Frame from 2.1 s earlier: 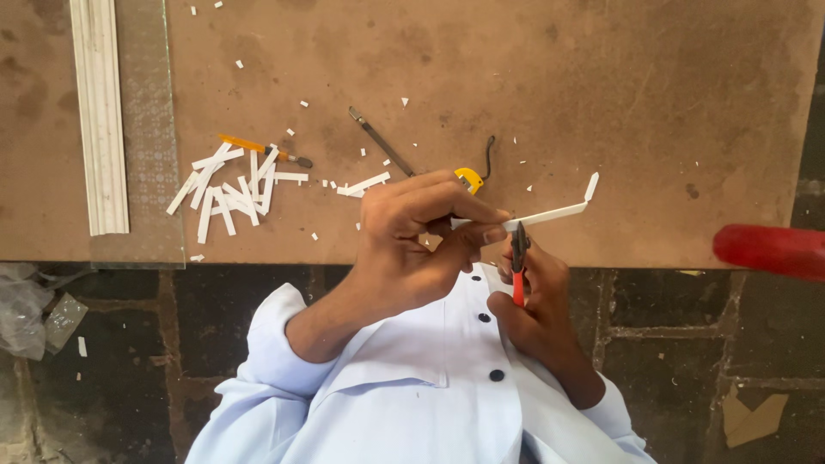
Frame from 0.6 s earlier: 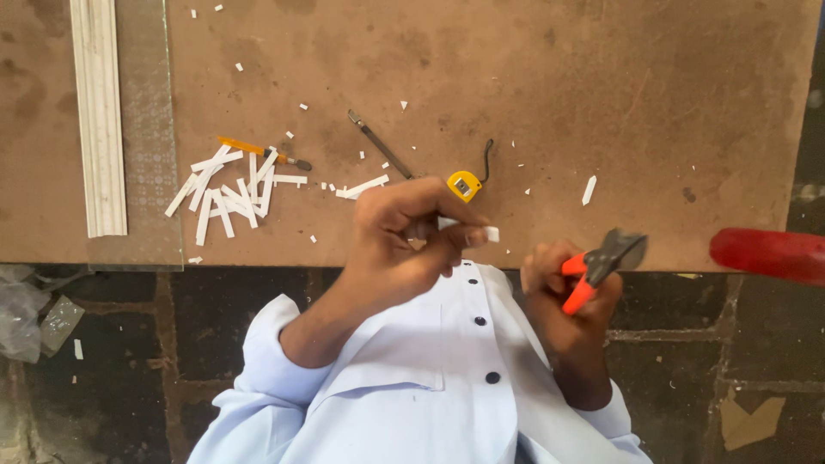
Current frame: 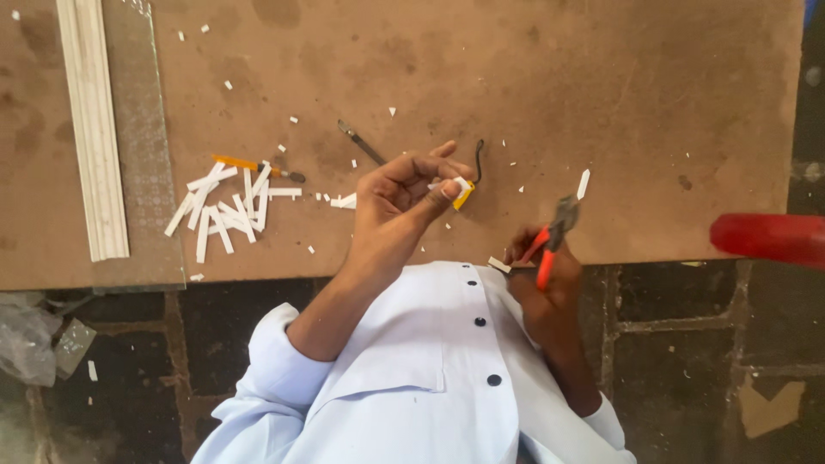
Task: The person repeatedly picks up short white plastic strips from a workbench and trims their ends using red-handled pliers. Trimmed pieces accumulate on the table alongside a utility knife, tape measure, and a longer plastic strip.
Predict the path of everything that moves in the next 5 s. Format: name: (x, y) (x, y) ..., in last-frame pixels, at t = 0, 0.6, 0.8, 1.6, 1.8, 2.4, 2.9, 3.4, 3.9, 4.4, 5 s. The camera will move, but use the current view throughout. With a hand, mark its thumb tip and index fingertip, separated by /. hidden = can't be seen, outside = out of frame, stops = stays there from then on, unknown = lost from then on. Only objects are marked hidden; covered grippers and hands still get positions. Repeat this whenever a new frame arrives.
red-handled pliers: (550, 240) (500, 242) (491, 239) (491, 239) (493, 240) (490, 242) (505, 253) (507, 253) (516, 247) (516, 259) (514, 265)
short white plastic strip: (454, 187) (456, 210) (453, 213) (465, 214) (465, 215) (457, 218) (476, 231) (484, 240) (465, 210) (463, 222) (471, 242)
left hand: (455, 183)/(454, 177) (448, 203)/(453, 180) (446, 211)/(453, 177) (461, 219)/(459, 209) (459, 221)/(453, 215) (446, 218)/(445, 219) (451, 232)/(463, 229) (466, 240)/(472, 236) (456, 204)/(457, 196) (438, 227)/(462, 200) (449, 237)/(451, 231)
right hand: (518, 276)/(520, 243) (491, 271)/(494, 230) (485, 270)/(487, 229) (488, 263)/(487, 219) (490, 264)/(489, 224) (493, 265)/(501, 248) (503, 267)/(510, 260) (501, 265)/(500, 237) (511, 267)/(507, 223) (528, 269)/(521, 230) (528, 274)/(520, 236)

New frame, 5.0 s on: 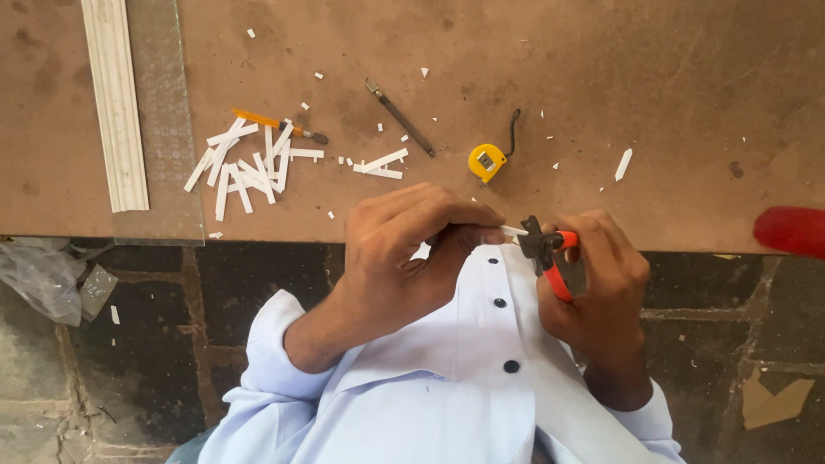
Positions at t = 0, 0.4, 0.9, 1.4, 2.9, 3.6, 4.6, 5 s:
red-handled pliers: (547, 254) (540, 256) (542, 256) (537, 258) (538, 265) (536, 268) (543, 278) (554, 247)
short white plastic strip: (511, 231) (516, 236) (513, 232) (503, 237) (502, 234) (503, 246) (505, 246) (478, 196)
left hand: (486, 223)/(490, 217) (487, 224)/(495, 221) (480, 219)/(492, 219) (477, 227)/(488, 221) (470, 222)/(481, 222) (475, 236)/(482, 234) (484, 242)/(490, 238) (462, 194)/(466, 187)
right hand: (561, 264)/(557, 224) (556, 264)/(551, 227) (559, 262)/(555, 229) (555, 262)/(557, 230) (549, 268)/(555, 260) (545, 279)/(539, 249) (544, 287)/(547, 272) (547, 271)/(542, 235)

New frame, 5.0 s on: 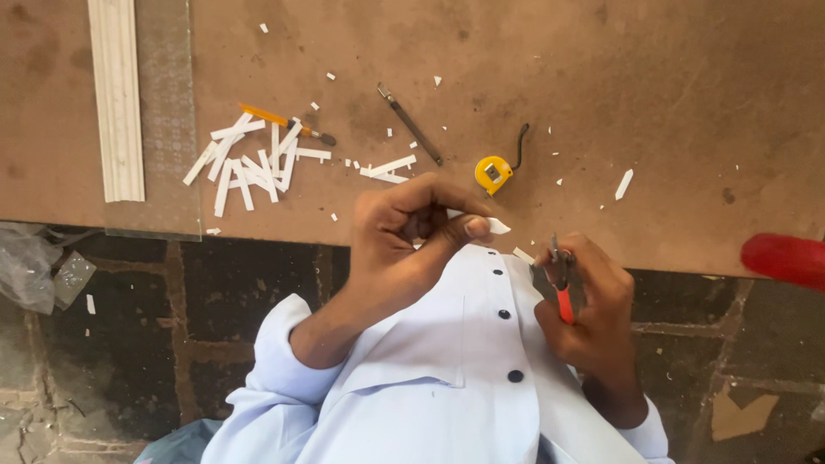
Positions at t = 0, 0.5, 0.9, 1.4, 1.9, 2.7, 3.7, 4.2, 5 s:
red-handled pliers: (562, 276) (624, 258) (652, 239) (537, 259) (529, 256) (532, 255) (581, 254) (533, 275) (529, 275)
short white plastic strip: (495, 226) (497, 198) (520, 230) (507, 210) (519, 234) (518, 234) (515, 238) (522, 248) (523, 254)
left hand: (480, 222)/(484, 215) (484, 207)/(495, 165) (505, 235)/(511, 210) (495, 220)/(500, 210) (506, 235)/(509, 221) (502, 241)/(507, 230) (499, 245)/(502, 233) (510, 258)/(509, 244) (501, 260)/(507, 251)
right hand: (554, 299)/(551, 264) (551, 253)/(570, 241) (551, 249)/(581, 231) (513, 267)/(525, 237) (518, 267)/(528, 229) (519, 265)/(528, 234) (533, 297)/(545, 282) (521, 297)/(516, 255) (514, 314)/(528, 307)

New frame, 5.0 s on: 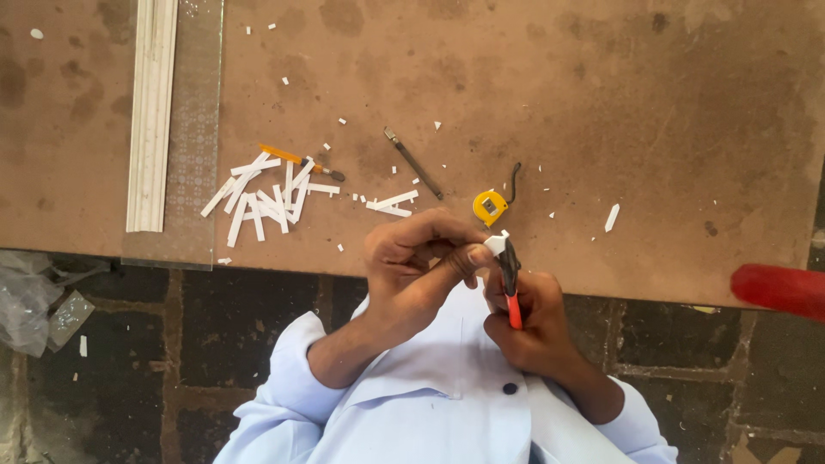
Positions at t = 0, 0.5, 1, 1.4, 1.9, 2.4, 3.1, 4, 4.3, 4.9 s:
red-handled pliers: (511, 281) (507, 284) (517, 282) (532, 282) (590, 245) (606, 206) (581, 188) (531, 256) (529, 256) (514, 263)
short white plastic strip: (495, 245) (487, 246) (483, 243) (500, 252) (464, 194) (490, 230) (512, 272) (481, 217) (494, 230) (489, 234)
left hand: (477, 249)/(482, 243) (474, 253)/(475, 249) (469, 243)/(464, 242) (478, 252)/(477, 254) (454, 209)/(452, 177) (478, 241)/(480, 223) (510, 282)/(519, 255) (474, 230)/(483, 207) (480, 241)/(484, 236) (477, 244)/(476, 240)
right hand: (498, 319)/(509, 310) (501, 307)/(496, 279) (512, 313)/(514, 295) (521, 309)/(526, 302) (534, 290)/(542, 262) (513, 246)/(550, 235) (528, 241)/(546, 228) (509, 258)/(524, 242) (515, 259)/(519, 242) (512, 275)/(510, 238)

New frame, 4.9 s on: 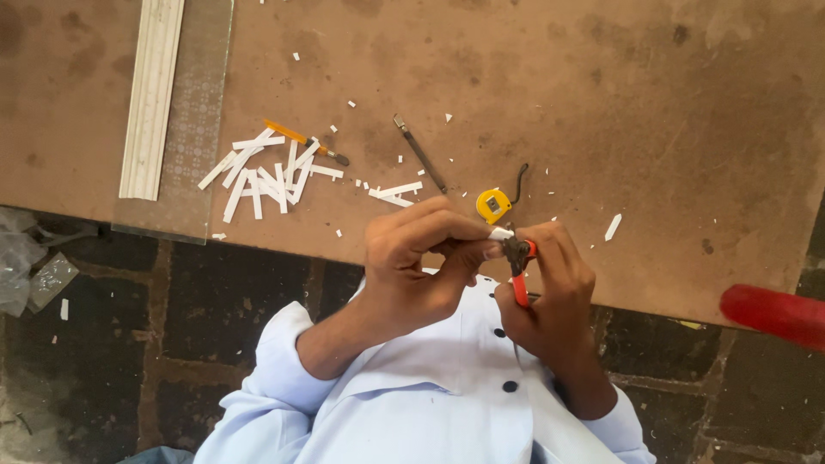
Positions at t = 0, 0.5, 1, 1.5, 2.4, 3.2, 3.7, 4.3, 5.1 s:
red-handled pliers: (518, 264) (518, 266) (529, 288) (541, 275) (540, 279) (624, 283) (532, 275) (525, 278) (569, 274)
short white plastic strip: (500, 235) (497, 241) (496, 239) (504, 244) (502, 259) (491, 249) (501, 246) (503, 246) (496, 233)
left hand: (486, 243)/(487, 239) (482, 246)/(486, 244) (485, 244)/(486, 243) (488, 239)/(499, 235) (461, 264)/(487, 252) (476, 242)/(482, 238) (485, 243)/(487, 241) (493, 249)/(488, 245) (486, 237)/(492, 224)
right hand: (514, 277)/(517, 239) (516, 281)/(526, 267) (514, 304)/(520, 293) (527, 286)/(526, 252) (574, 291)/(571, 259) (577, 304)/(588, 298) (530, 291)/(530, 258) (528, 290)/(527, 270) (554, 295)/(552, 266)

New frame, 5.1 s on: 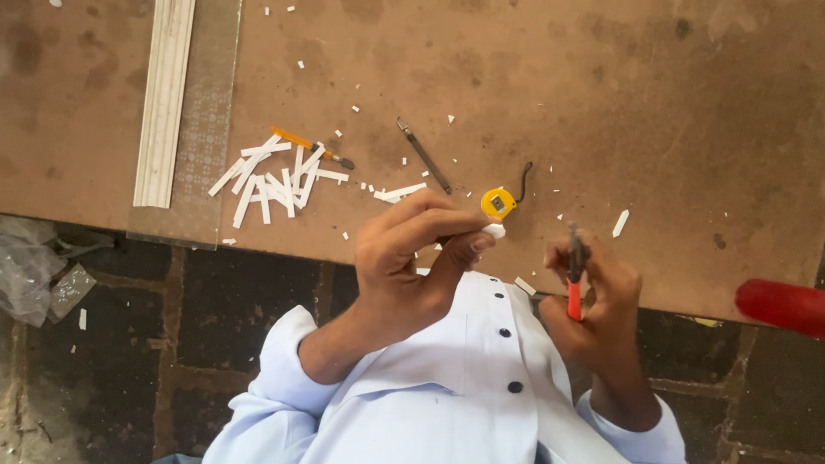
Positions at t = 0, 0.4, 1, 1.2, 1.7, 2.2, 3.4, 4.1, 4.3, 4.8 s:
red-handled pliers: (574, 272) (565, 267) (555, 271) (567, 289) (557, 273) (517, 263) stops
short white plastic strip: (494, 231) (513, 248) (511, 248) (514, 256) (501, 233) (504, 219) (508, 231) stops
left hand: (484, 235)/(489, 221) (476, 246)/(509, 229) (481, 246)/(496, 239) (485, 251)/(497, 244) (482, 229)/(482, 221) (489, 224)/(484, 213) (496, 240)/(493, 234) stops
right hand: (559, 294)/(555, 264) (573, 283)/(568, 249) (584, 280)/(589, 276) (572, 297)/(577, 291) (555, 290)/(561, 264) (501, 275)/(513, 250) stops

